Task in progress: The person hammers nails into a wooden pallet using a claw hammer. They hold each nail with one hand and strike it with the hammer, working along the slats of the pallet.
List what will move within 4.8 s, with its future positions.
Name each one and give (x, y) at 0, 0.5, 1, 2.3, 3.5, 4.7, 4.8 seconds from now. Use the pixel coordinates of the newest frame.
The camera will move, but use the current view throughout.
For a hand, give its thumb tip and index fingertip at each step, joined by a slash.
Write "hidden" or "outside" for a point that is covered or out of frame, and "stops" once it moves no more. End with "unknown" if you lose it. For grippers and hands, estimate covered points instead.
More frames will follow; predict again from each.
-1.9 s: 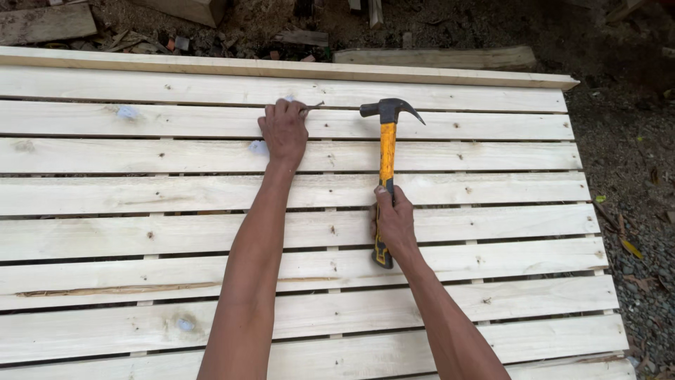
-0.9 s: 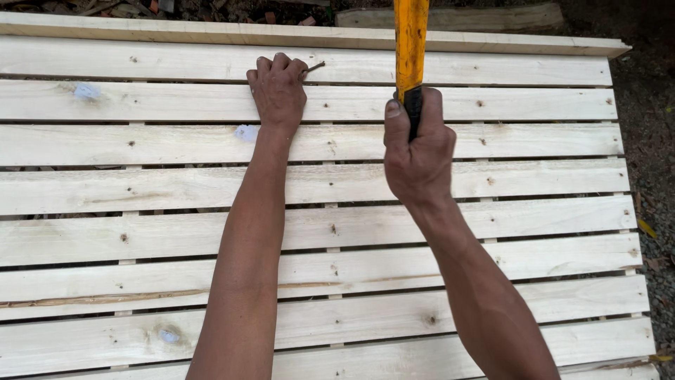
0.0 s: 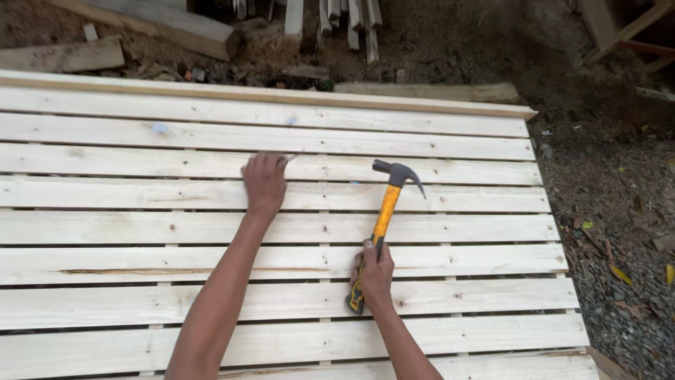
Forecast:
claw hammer with yellow and black handle: (383, 223) (393, 349) outside outside outside outside outside
large metal nail: (291, 158) outside outside outside outside outside outside
left hand: (283, 164)/(282, 162) outside outside outside outside stops
right hand: (368, 244)/(364, 251) (392, 372)/(383, 374) outside outside outside outside outside

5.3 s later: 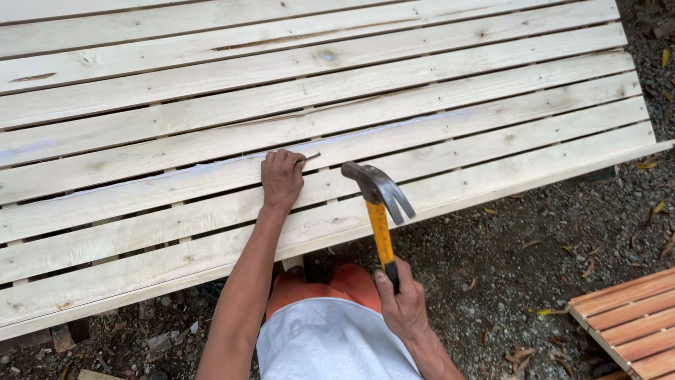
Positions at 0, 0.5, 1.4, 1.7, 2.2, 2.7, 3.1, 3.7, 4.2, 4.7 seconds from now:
claw hammer with yellow and black handle: (384, 245) (378, 209) (406, 223) (397, 206) (366, 178) (371, 174) (389, 164) (372, 145) (365, 142) (378, 146)
large metal nail: (308, 159) (309, 157) (307, 141) (309, 140) (308, 137) (310, 144) (301, 112) (303, 109) (303, 112) (297, 79)
left hand: (301, 163)/(302, 160) (304, 162)/(304, 160) (300, 144)/(300, 141) (301, 142)/(302, 140) (300, 144)/(302, 140) (301, 145)/(304, 142) (291, 118)/(293, 116) (295, 114)/(296, 111) (293, 112)/(296, 110) (286, 85)/(290, 85)
right hand: (381, 272)/(388, 256) (371, 237)/(379, 225) (393, 252)/(395, 248) (391, 234)/(393, 232) (372, 205)/(377, 201) (375, 193)/(383, 194) (388, 189)/(391, 195) (375, 169)/(382, 167) (367, 160)/(374, 163) (376, 168)/(381, 180)

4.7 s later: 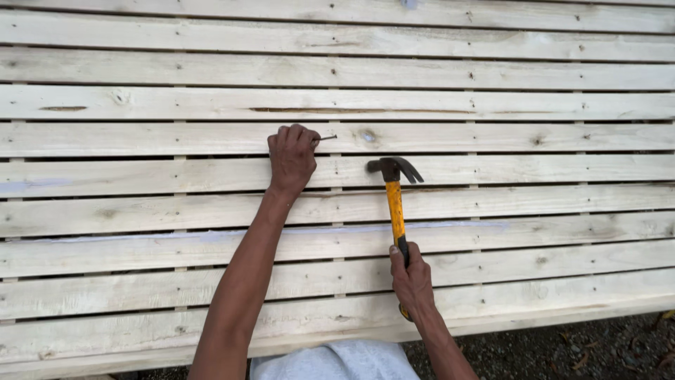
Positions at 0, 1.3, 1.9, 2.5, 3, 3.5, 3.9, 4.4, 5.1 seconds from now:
claw hammer with yellow and black handle: (398, 223) (389, 201) (387, 203) (387, 202) (390, 183) (372, 153) (413, 145) (372, 118) (389, 121)
large metal nail: (325, 138) (325, 128) (326, 108) (329, 106) (329, 107) (329, 110) (322, 100) (314, 100) (338, 64)
left hand: (312, 142)/(316, 143) (311, 128)/(315, 129) (317, 111)/(318, 110) (321, 110)/(321, 107) (319, 110)/(321, 109) (319, 109)/(323, 106) (314, 106)/(313, 102) (310, 105)/(309, 102) (331, 69)/(333, 65)
right hand: (392, 247)/(394, 258) (385, 221)/(387, 232) (385, 228)/(388, 236) (383, 229)/(387, 236) (386, 209)/(391, 212) (372, 176)/(381, 179) (398, 173)/(406, 170) (374, 143)/(386, 147) (386, 147)/(391, 159)

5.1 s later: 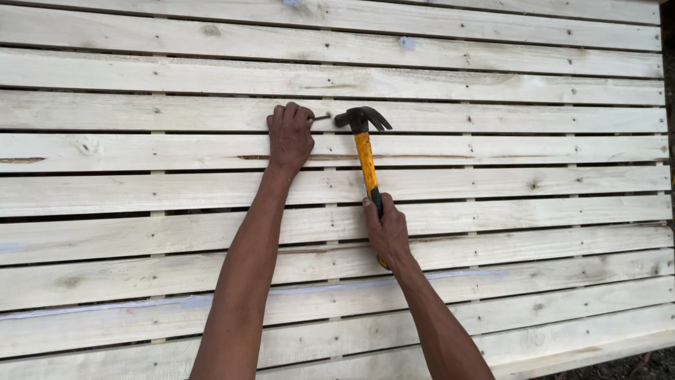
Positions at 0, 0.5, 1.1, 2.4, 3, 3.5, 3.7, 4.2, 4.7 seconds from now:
claw hammer with yellow and black handle: (369, 175) (401, 165) (429, 125) (394, 111) (409, 96) (407, 126) (399, 121) (362, 130) (352, 85)
large metal nail: (317, 118) (318, 117) (315, 116) (320, 84) (320, 86) (318, 88) (318, 86) (318, 83) (301, 71)
left hand: (310, 123)/(312, 119) (307, 121)/(311, 117) (304, 122)/(305, 116) (311, 87)/(311, 85) (313, 89)/(312, 83) (310, 89)/(310, 87) (308, 89)/(310, 86) (309, 83)/(312, 79) (293, 80)/(291, 75)
right hand: (367, 201)/(372, 212) (381, 193)/(389, 192) (394, 153)/(398, 153) (384, 150)/(391, 155) (393, 131)/(398, 139) (389, 160)/(395, 163) (383, 155)/(390, 158) (362, 154)/(373, 160) (353, 117)/(367, 126)

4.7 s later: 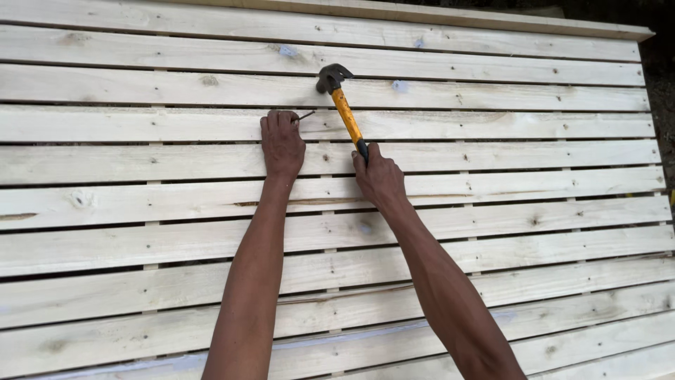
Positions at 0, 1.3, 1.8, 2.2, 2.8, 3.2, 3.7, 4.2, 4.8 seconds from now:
claw hammer with yellow and black handle: (352, 127) (353, 123) (373, 86) (370, 110) (378, 102) (416, 58) (396, 40) (384, 87) (381, 80)
large metal nail: (304, 117) (309, 91) (315, 95) (316, 67) (323, 62) (321, 61) (322, 65) (323, 57) (321, 33)
left hand: (296, 125)/(295, 121) (301, 96)/(303, 94) (305, 99)/(305, 95) (308, 75)/(306, 72) (315, 64)/(315, 62) (312, 63)/(313, 63) (312, 68)/(313, 64) (315, 58)/(312, 52) (312, 35)/(312, 36)
right hand: (355, 156)/(369, 164) (360, 152)/(372, 156) (365, 113)/(376, 115) (367, 137)/(376, 149) (373, 126)/(378, 143) (395, 100)/(400, 109) (385, 84)/(391, 96) (378, 102)/(380, 120) (376, 102)/(378, 121)

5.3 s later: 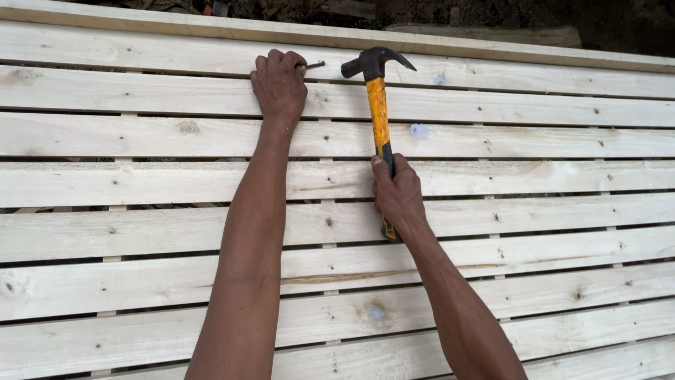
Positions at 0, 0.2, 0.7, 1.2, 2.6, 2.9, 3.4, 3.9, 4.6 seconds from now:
claw hammer with yellow and black handle: (381, 129) (385, 119) (364, 113) outside outside outside outside outside outside
large metal nail: (312, 66) (312, 66) (312, 69) (296, 125) outside outside outside outside outside
left hand: (301, 69)/(301, 70) (302, 69)/(301, 70) (301, 69)/(299, 66) (285, 133)/(283, 128) outside outside outside outside outside
right hand: (374, 157)/(376, 177) (376, 152)/(379, 168) (361, 144)/(375, 152) (398, 374)/outside outside outside outside outside outside

